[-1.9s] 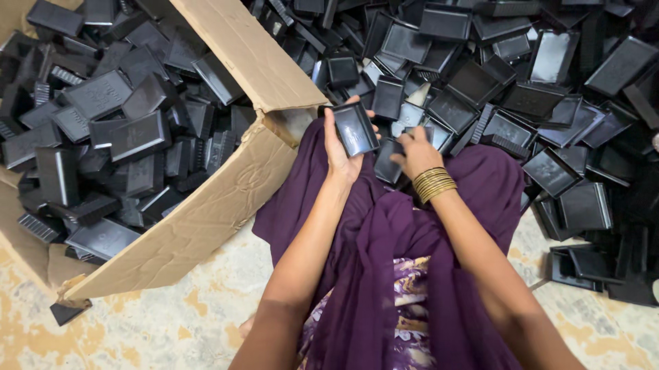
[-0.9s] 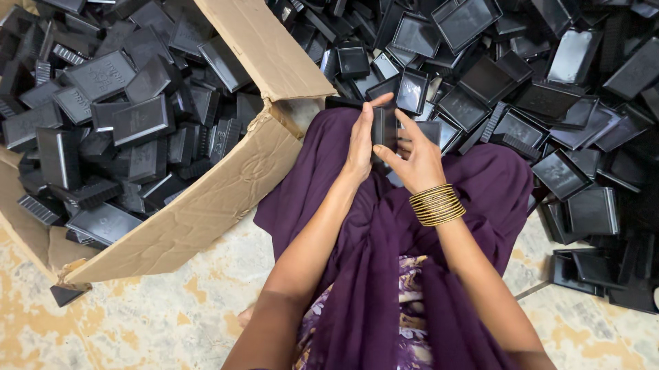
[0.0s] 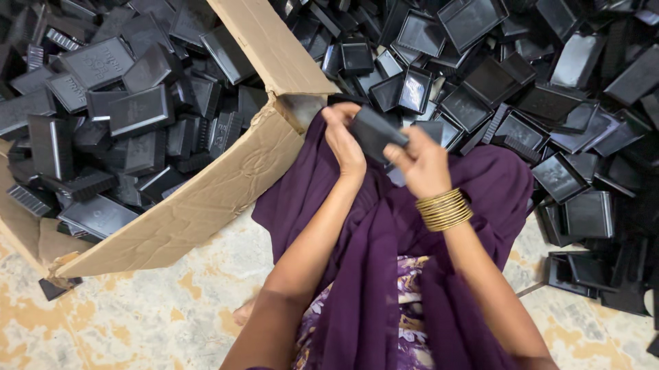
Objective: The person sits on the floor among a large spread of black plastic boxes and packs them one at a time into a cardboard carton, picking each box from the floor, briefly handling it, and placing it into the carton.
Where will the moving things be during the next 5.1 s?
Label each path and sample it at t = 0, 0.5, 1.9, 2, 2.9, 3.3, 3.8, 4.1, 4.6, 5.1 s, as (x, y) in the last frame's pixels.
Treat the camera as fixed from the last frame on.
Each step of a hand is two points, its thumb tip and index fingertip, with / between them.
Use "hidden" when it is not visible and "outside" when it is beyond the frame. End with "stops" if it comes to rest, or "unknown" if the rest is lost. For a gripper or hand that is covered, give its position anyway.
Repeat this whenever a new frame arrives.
black plastic box: (378, 134) (84, 179) hidden hidden hidden hidden hidden hidden hidden hidden
black plastic box: (415, 90) (418, 85) (496, 176) (507, 164) (428, 139) (416, 143) (412, 148) (394, 161) (135, 100) (50, 113)
black plastic box half: hidden hidden (420, 90) (419, 91) (409, 144) (404, 143) hidden hidden hidden hidden
left hand: (327, 110)/(352, 115) (321, 108)/(342, 101) (402, 124)/(410, 98) (409, 119)/(413, 96) (389, 123)/(419, 110) (387, 121)/(413, 107) (376, 116)/(398, 117) (366, 113)/(381, 139) (334, 123)/(350, 110) (326, 110)/(336, 106)
right hand: (386, 141)/(395, 127) (401, 107)/(405, 87) (484, 198)/(506, 173) (486, 188)/(513, 163) (418, 162)/(447, 125) (408, 166)/(432, 128) (413, 171)/(432, 141) (397, 179)/(406, 158) (306, 105)/(299, 62) (369, 104)/(372, 87)

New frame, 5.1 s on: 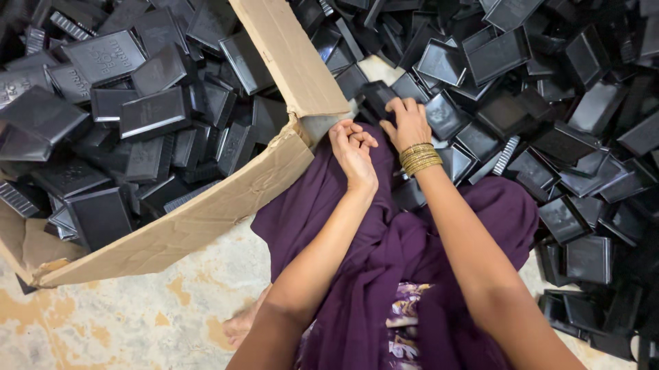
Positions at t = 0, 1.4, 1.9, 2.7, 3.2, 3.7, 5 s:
black plastic box: (379, 100) (473, 192) (438, 173) (441, 175) (418, 185) (362, 97) (103, 132)
black plastic box half: hidden hidden (497, 221) (450, 180) hidden hidden hidden
left hand: (338, 127)/(349, 124) (474, 210)/(470, 156) (440, 157)/(460, 170) (431, 153)/(455, 141) (403, 137)/(407, 161) (350, 119)/(371, 112) (462, 140)/(467, 142)
right hand: (382, 125)/(387, 108) (494, 201)/(491, 182) (486, 242)/(514, 227) (434, 201)/(462, 168) (420, 207)/(433, 189) (386, 143)/(391, 106) (480, 129)/(504, 121)

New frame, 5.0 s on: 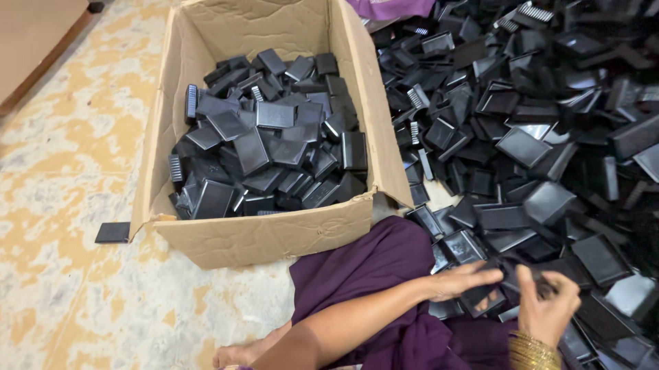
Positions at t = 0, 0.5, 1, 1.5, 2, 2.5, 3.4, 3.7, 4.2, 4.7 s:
black plastic box: (486, 291) (484, 281) (469, 268) (470, 267) (452, 276) (488, 237) (246, 154) stops
black plastic box half: hidden hidden hidden hidden hidden hidden (435, 290) (457, 261) (418, 232) (441, 272)
left hand: (496, 270)/(500, 278) (474, 244)/(489, 257) (461, 246)/(479, 245) (462, 248)/(481, 248) (449, 230)/(451, 253) (411, 212)/(439, 219) (390, 211)/(394, 209) (451, 237)/(458, 233) (395, 207)/(418, 206) (455, 247)/(460, 242)
right hand: (514, 270)/(538, 272) (481, 305)/(502, 284) (458, 278)/(495, 267) (450, 282)/(490, 267) (445, 296)/(461, 279) (488, 257)/(492, 265) (444, 290)/(454, 282) (471, 264)/(476, 256) (441, 202)/(444, 200) (547, 298)/(538, 280)

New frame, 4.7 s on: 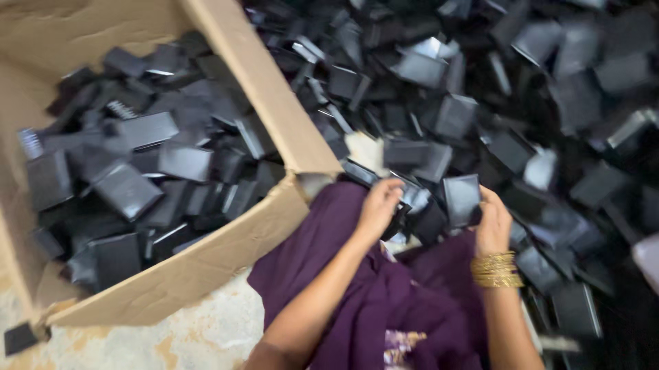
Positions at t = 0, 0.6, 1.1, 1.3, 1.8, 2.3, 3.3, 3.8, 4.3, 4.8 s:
black plastic box: (462, 199) (483, 279) (506, 236) (446, 227) (459, 219) (429, 224) (399, 241) (288, 217) (164, 191) (164, 191)
black plastic box half: hidden (372, 147) (430, 192) (431, 230) (420, 214) (421, 223) hidden hidden hidden hidden
black plastic box: hidden hidden hidden hidden hidden (518, 156) (518, 156) (518, 156) (505, 147) (383, 189)
left hand: (395, 190)/(399, 183) (408, 165)/(411, 146) (413, 182)/(417, 185) (422, 216)/(435, 214) (422, 218)/(419, 191) (413, 211)/(427, 195) (380, 196)/(384, 221) (338, 187)/(360, 189) (379, 184)/(385, 185) (355, 174)/(384, 172)
right hand: (484, 203)/(473, 190) (466, 298)/(496, 277) (494, 250)/(508, 234) (457, 244)/(466, 221) (445, 239)/(474, 212) (418, 250)/(443, 215) (403, 258)/(414, 250) (306, 194)/(315, 142) (480, 159)/(487, 157) (531, 100)/(534, 80)

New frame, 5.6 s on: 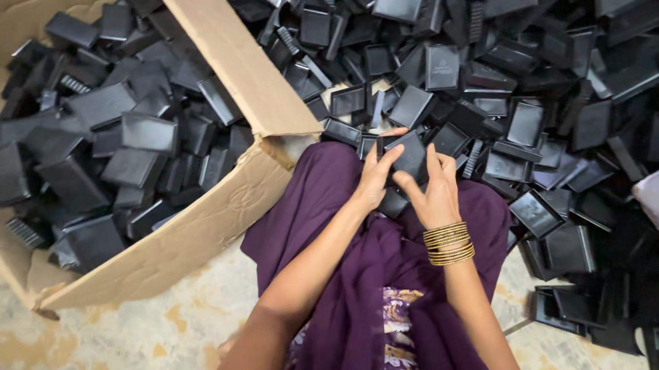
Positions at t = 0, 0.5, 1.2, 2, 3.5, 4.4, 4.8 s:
black plastic box: (406, 156) (391, 156) (375, 190) (69, 183) stops
left hand: (400, 148)/(404, 133) (376, 138)/(399, 130) (350, 135)/(364, 163) (315, 139)/(336, 132) (369, 130)/(397, 126) (374, 135)/(396, 128) (359, 134)/(380, 131)
right hand: (401, 175)/(430, 143) (388, 178)/(415, 143) (383, 200)/(386, 177) (362, 131)/(347, 106) (397, 166)/(410, 156) (381, 174)/(408, 135) (387, 179)/(403, 143)

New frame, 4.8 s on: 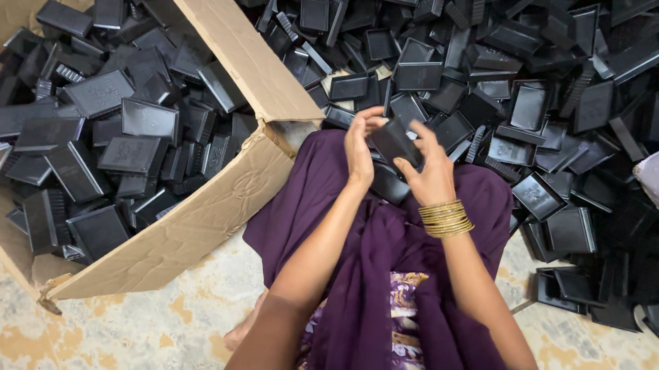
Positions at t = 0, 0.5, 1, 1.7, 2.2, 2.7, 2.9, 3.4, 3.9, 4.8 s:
black plastic box: (394, 143) (380, 160) (106, 223) stops
black plastic box: hidden hidden hidden (436, 91) (399, 136) (393, 132) (389, 134) (384, 158) (385, 165) (179, 164)
left hand: (362, 118)/(384, 116) (343, 120)/(367, 146) (320, 126)/(343, 119) (343, 119)/(357, 120) (382, 117)/(397, 104) (369, 113)/(391, 101) (366, 113)/(390, 101) (343, 116)/(365, 134) (345, 118)/(366, 143) (356, 119)/(365, 114)
right hand: (391, 164)/(407, 127) (383, 175)/(392, 163) (337, 110)/(334, 73) (439, 111)/(444, 82) (397, 159)/(413, 138) (392, 153)/(410, 121) (385, 160)/(401, 126) (384, 170)/(393, 144) (388, 175)/(396, 160) (378, 188)/(390, 162)

